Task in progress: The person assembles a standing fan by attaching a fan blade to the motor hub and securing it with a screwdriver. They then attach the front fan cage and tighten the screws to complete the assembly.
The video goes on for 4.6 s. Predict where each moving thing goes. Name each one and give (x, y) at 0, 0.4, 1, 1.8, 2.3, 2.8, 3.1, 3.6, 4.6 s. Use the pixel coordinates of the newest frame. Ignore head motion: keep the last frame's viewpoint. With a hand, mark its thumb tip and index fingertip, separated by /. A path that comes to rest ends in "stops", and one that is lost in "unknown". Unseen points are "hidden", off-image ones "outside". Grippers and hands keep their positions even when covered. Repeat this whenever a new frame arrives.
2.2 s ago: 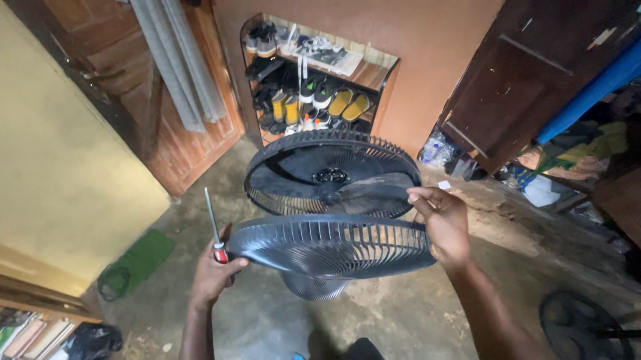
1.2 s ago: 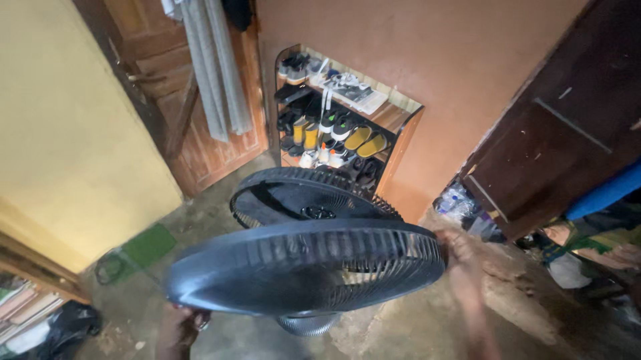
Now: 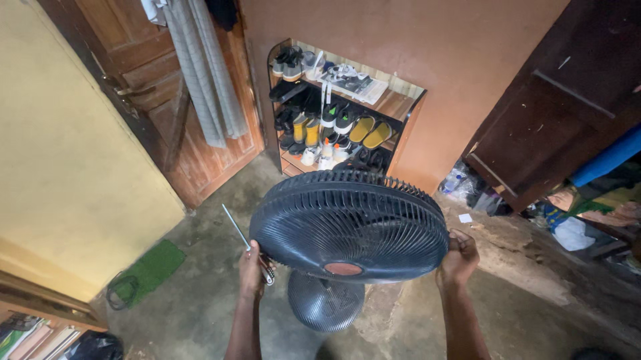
red and white handled screwdriver: (252, 251) (254, 250) (257, 246) (257, 244) (256, 242) stops
left hand: (252, 242)/(263, 251) (250, 243)/(265, 250) (252, 237)/(266, 245) (254, 234)/(267, 242) (254, 233)/(265, 243) stops
right hand: (453, 235)/(453, 232) (452, 236)/(454, 233) (453, 234)/(453, 232) (450, 235)/(453, 230) (449, 235)/(452, 230) (451, 238)/(453, 232) (456, 236)/(456, 232) (456, 234)/(458, 228) (445, 212)/(446, 209)

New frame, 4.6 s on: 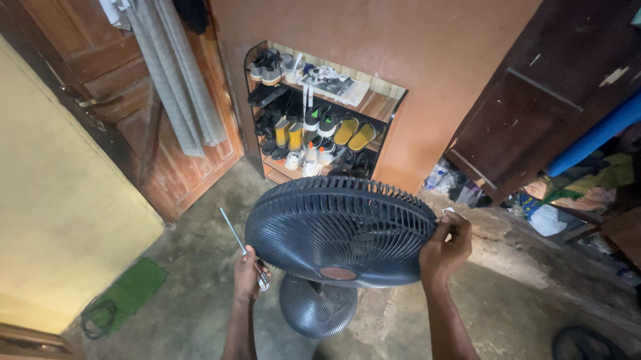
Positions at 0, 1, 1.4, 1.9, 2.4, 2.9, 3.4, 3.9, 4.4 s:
black front fan cage: (342, 239) (346, 237) (346, 241) (350, 240) (353, 244) stops
red and white handled screwdriver: (248, 255) (238, 246) (238, 242) (304, 225) (306, 218) stops
left hand: (248, 247)/(258, 257) (259, 252)/(251, 236) (265, 260)/(251, 224) (321, 245)/(287, 195) (327, 240)/(291, 201) stops
right hand: (447, 219)/(447, 216) (452, 212)/(450, 210) (453, 213)/(453, 208) (454, 212)/(453, 206) (415, 211)/(415, 206) (360, 210)/(357, 206) (352, 207)/(350, 203) stops

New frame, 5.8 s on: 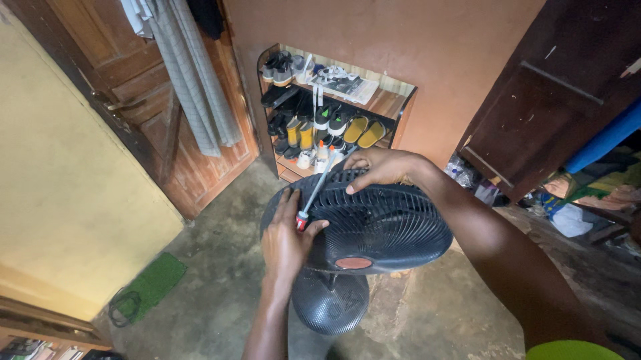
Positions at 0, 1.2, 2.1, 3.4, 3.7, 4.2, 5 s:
red and white handled screwdriver: (307, 207) (328, 266) (323, 266) (319, 268) (317, 265) (317, 266) (321, 281)
left hand: (327, 223)/(294, 190) (325, 284)/(334, 251) (311, 278)/(330, 256) (305, 286)/(323, 256) (302, 282)/(322, 252) (302, 285)/(322, 254) (302, 299)/(328, 268)
right hand: (351, 193)/(344, 172) (348, 192)/(337, 173) (348, 193)/(335, 175) (346, 191)/(333, 171) (346, 200)/(339, 181) (349, 189)/(345, 179) (356, 200)/(352, 197)

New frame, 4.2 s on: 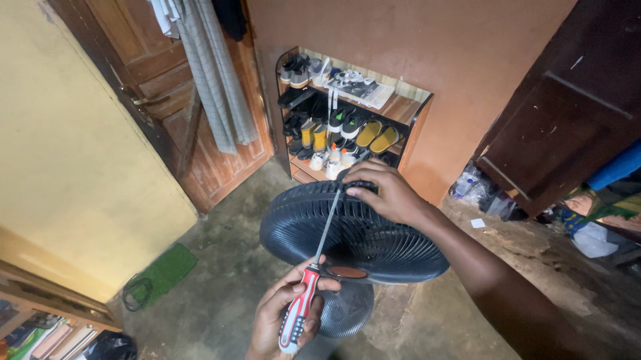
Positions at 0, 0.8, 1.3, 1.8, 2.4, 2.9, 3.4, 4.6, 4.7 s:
red and white handled screwdriver: (314, 268) (317, 282) (320, 292) (322, 298) (315, 299) (306, 294) (315, 283) (320, 280) (322, 279)
left hand: (297, 285)/(320, 256) (297, 299)/(325, 270) (297, 310)/(328, 282) (298, 315)/(331, 288) (293, 318)/(323, 287) (292, 316)/(315, 284) (304, 304)/(321, 274) (311, 299)/(326, 268) (311, 299)/(325, 269)
right hand: (350, 193)/(347, 183) (356, 205)/(352, 201) (363, 210)/(358, 208) (365, 216)/(360, 214) (369, 222)/(360, 219) (369, 222)/(371, 176) (351, 237)/(366, 175) (351, 237)/(363, 179) (350, 237)/(364, 179)

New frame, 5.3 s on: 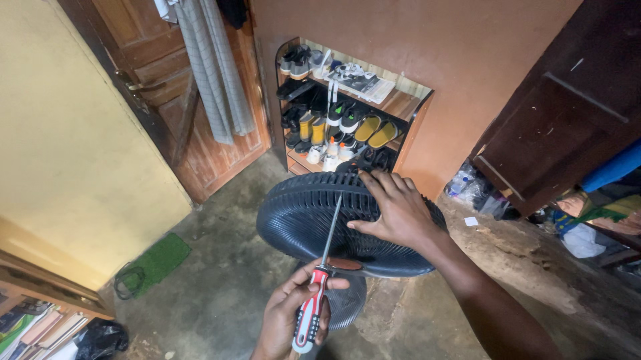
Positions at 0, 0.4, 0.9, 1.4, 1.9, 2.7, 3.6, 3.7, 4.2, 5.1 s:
red and white handled screwdriver: (322, 268) (325, 267) (327, 265) (331, 265) (327, 260) (325, 261) (327, 254) (323, 255) (325, 255) (331, 258)
left hand: (312, 285)/(326, 258) (315, 284)/(329, 257) (311, 286)/(326, 252) (322, 288)/(318, 264) (322, 291)/(314, 266) (321, 290)/(308, 268) (328, 297)/(310, 274) (326, 297)/(311, 272) stops

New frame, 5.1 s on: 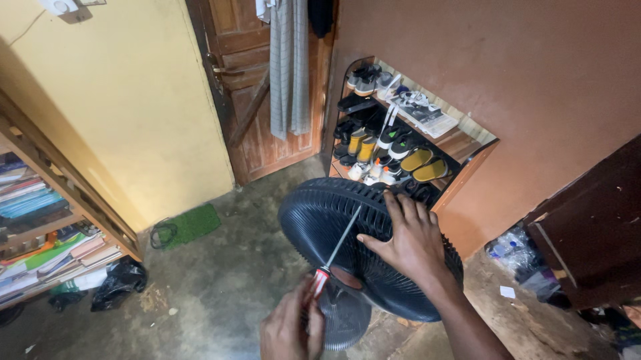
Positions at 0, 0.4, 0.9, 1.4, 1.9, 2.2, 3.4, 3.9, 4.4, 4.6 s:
red and white handled screwdriver: (325, 270) (330, 275) (325, 270) (328, 270) (325, 268) (328, 267) (327, 268) (338, 276) stops
left hand: (313, 303)/(305, 273) (313, 305)/(309, 274) (311, 300)/(293, 264) (313, 302)/(300, 269) (310, 300)/(299, 269) (313, 310)/(312, 285) (309, 304)/(301, 286) (320, 320)/(318, 295) (333, 318)/(329, 289) (333, 317)/(334, 288)

